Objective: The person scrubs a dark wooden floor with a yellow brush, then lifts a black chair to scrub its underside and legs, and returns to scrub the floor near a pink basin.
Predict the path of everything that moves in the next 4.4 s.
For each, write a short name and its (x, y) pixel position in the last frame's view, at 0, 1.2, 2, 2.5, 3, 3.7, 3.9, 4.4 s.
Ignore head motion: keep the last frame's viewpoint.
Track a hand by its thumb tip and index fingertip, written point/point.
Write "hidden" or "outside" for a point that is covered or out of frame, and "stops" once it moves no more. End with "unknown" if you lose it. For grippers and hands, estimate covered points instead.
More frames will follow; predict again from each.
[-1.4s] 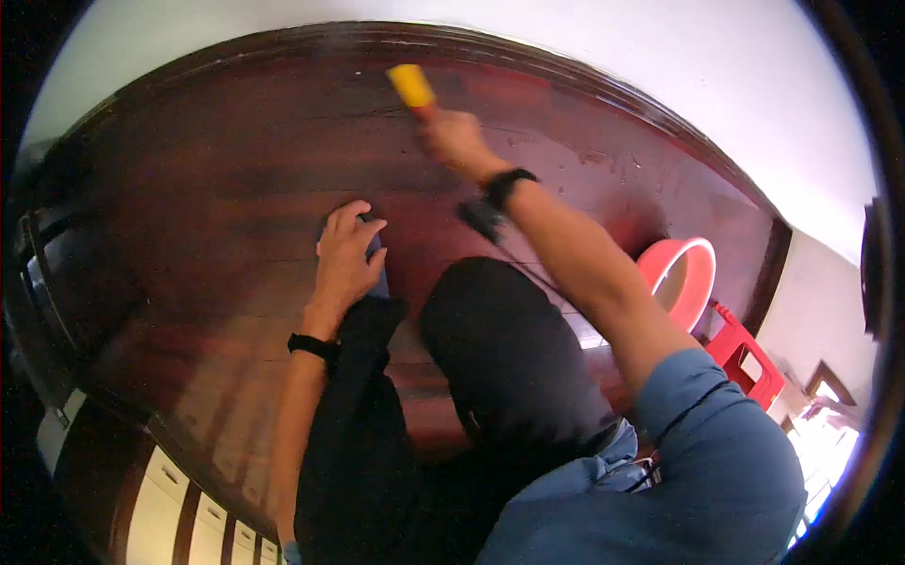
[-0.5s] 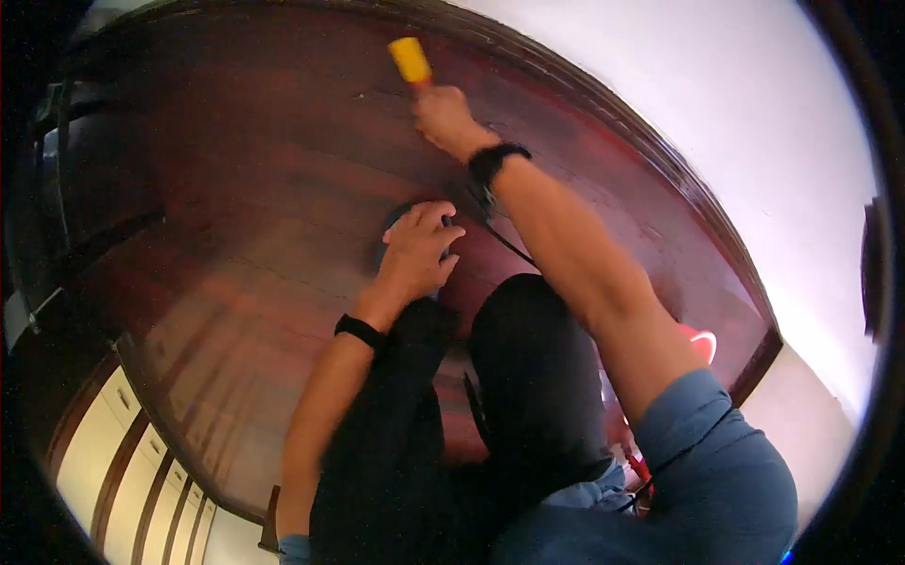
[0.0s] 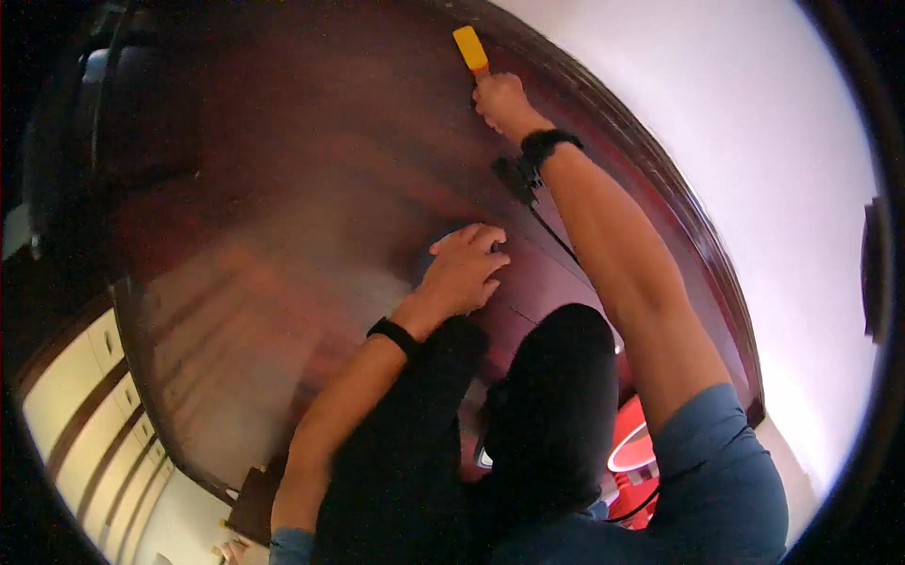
yellow scrub brush with red handle: (472, 54) (282, 174) (275, 113) (299, 228) (552, 234) (606, 273) (612, 271) (663, 314)
left hand: (493, 282)/(504, 264) (499, 282)/(506, 252) (491, 288)/(492, 269) (498, 274)/(497, 242) (485, 288)/(495, 272) (476, 273)/(482, 270) (470, 273)/(474, 270) (468, 268)/(472, 264)
right hand: (472, 73)/(475, 96) (304, 181)/(305, 176) (288, 130)/(298, 124) (320, 227)/(327, 220) (572, 256)/(571, 260) (612, 301)/(610, 303) (607, 296)/(599, 294) (648, 318)/(638, 319)

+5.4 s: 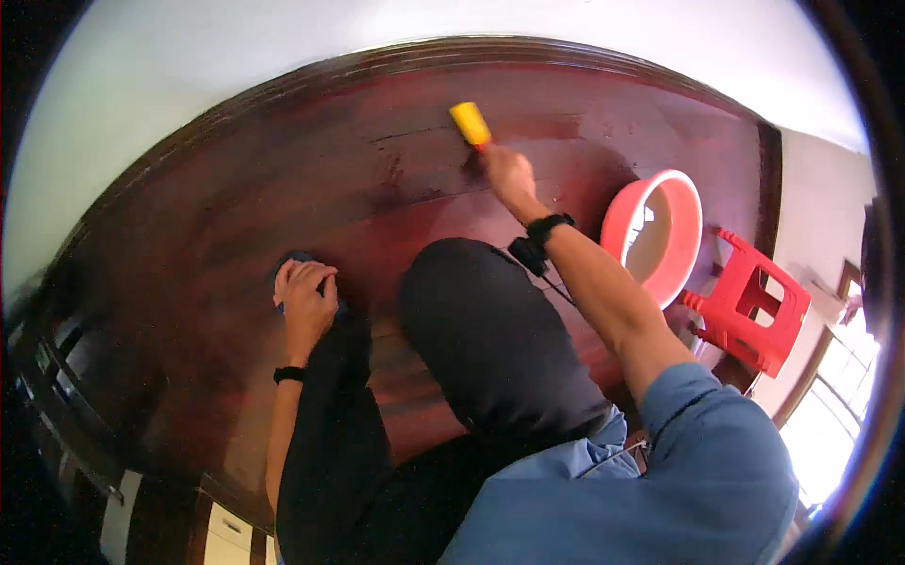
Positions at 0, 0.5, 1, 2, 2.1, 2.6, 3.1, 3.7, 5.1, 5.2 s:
yellow scrub brush with red handle: (474, 129) (332, 197) (663, 247) (451, 103) (437, 68) (369, 73) (377, 65) (434, 62) (362, 76) (380, 72)
right hand: (480, 153)/(480, 163) (356, 197)/(364, 201) (655, 254)/(648, 264) (485, 120)/(493, 113) (470, 90)/(480, 84) (396, 85)/(408, 76) (405, 82)/(413, 77) (440, 83)/(446, 78) (415, 78)/(418, 72) (431, 77)/(435, 71)

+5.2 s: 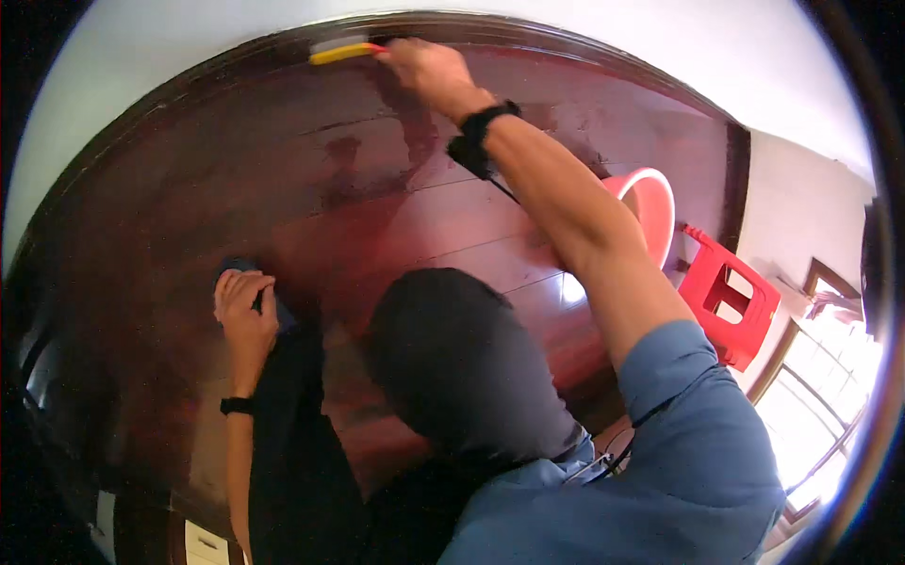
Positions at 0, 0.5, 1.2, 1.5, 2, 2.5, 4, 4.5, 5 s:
yellow scrub brush with red handle: (345, 51) (376, 49) (221, 77) (197, 88) (198, 94) (159, 109) (59, 207) (57, 208) (73, 185)
left hand: (266, 285)/(268, 279) (260, 285)/(262, 281) (275, 278)/(276, 274) (276, 279)/(280, 276) (281, 281)/(284, 276) (285, 281)/(288, 275) (65, 202)/(58, 208) (66, 194)/(57, 209) (85, 171)/(67, 192)
right hand: (400, 58)/(404, 52) (432, 55)/(440, 49) (262, 76)/(272, 73) (219, 83)/(237, 77) (205, 103)/(227, 99) (165, 125)/(191, 120) (285, 91)/(289, 74) (513, 101)/(510, 99) (484, 64)/(479, 63)

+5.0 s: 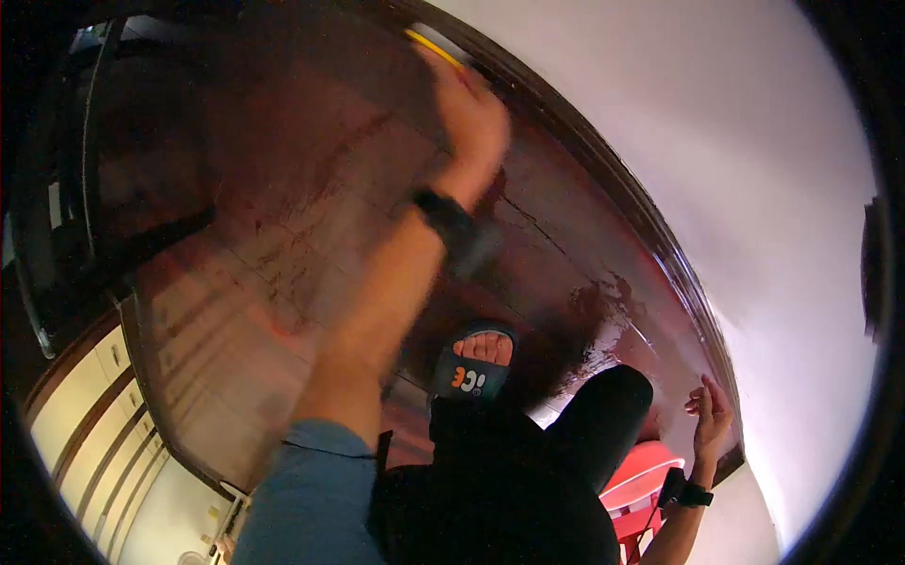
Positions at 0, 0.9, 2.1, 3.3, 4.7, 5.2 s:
yellow scrub brush with red handle: (440, 49) (542, 132) (583, 174) (604, 190) (653, 341) (484, 87)
left hand: (472, 67)/(422, 39) (571, 161)/(533, 129) (601, 198)/(566, 151) (615, 207)/(606, 189) (634, 354)/(660, 328) (508, 110)/(499, 105)
right hand: (703, 391)/(700, 378) (675, 420)/(673, 410) (654, 420)/(653, 410) (639, 424)/(638, 414) (606, 431)/(607, 420) (576, 442)/(576, 433)

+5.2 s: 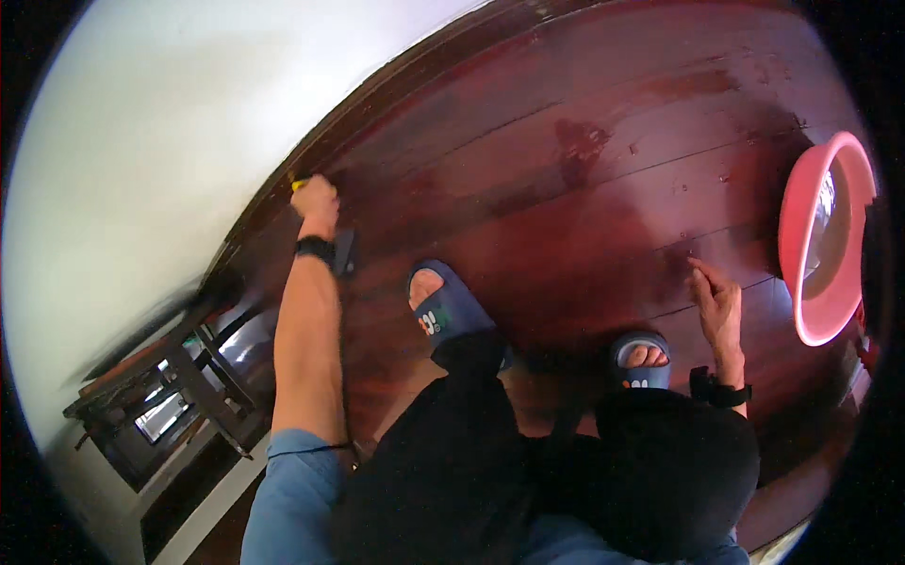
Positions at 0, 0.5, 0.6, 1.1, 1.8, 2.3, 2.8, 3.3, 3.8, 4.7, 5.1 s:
yellow scrub brush with red handle: (301, 186) (481, 101) (505, 79) (473, 68) (438, 86) (493, 60) (501, 54) (329, 170) (286, 209) (370, 134) (339, 157)
left hand: (323, 173)/(323, 174) (493, 132)/(474, 89) (516, 118)/(513, 77) (443, 103)/(473, 77) (418, 114)/(442, 91) (466, 96)/(492, 73) (475, 91)/(502, 67) (322, 198)/(334, 173) (298, 196)/(306, 194) (383, 117)/(369, 133) (359, 141)/(350, 146)
right hand: (698, 276)/(693, 264) (699, 259)/(694, 248) (698, 264)/(694, 253) (695, 274)/(690, 262) (719, 293)/(716, 282) (730, 240)/(724, 228) (705, 260)/(704, 248) (724, 292)/(723, 283) (711, 269)/(709, 261) (712, 256)/(709, 245) (712, 273)/(708, 264)

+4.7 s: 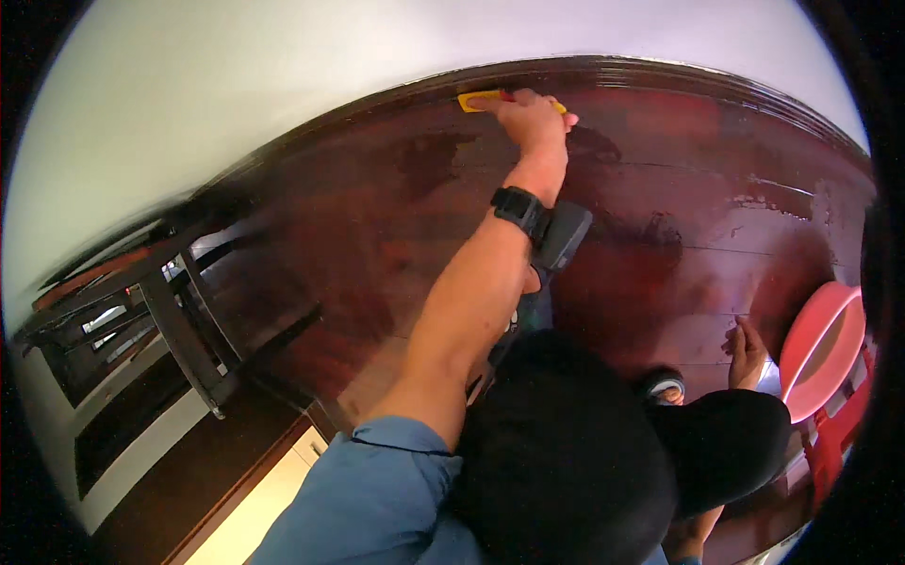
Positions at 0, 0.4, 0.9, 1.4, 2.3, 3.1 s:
yellow scrub brush with red handle: (486, 100) (432, 109) (476, 104) (489, 102) (445, 112) (493, 103)
left hand: (516, 91)/(481, 98) (467, 102)/(446, 102) (497, 101)/(478, 99) (521, 99)/(501, 97) (491, 99)/(484, 98) (534, 105)/(507, 98)

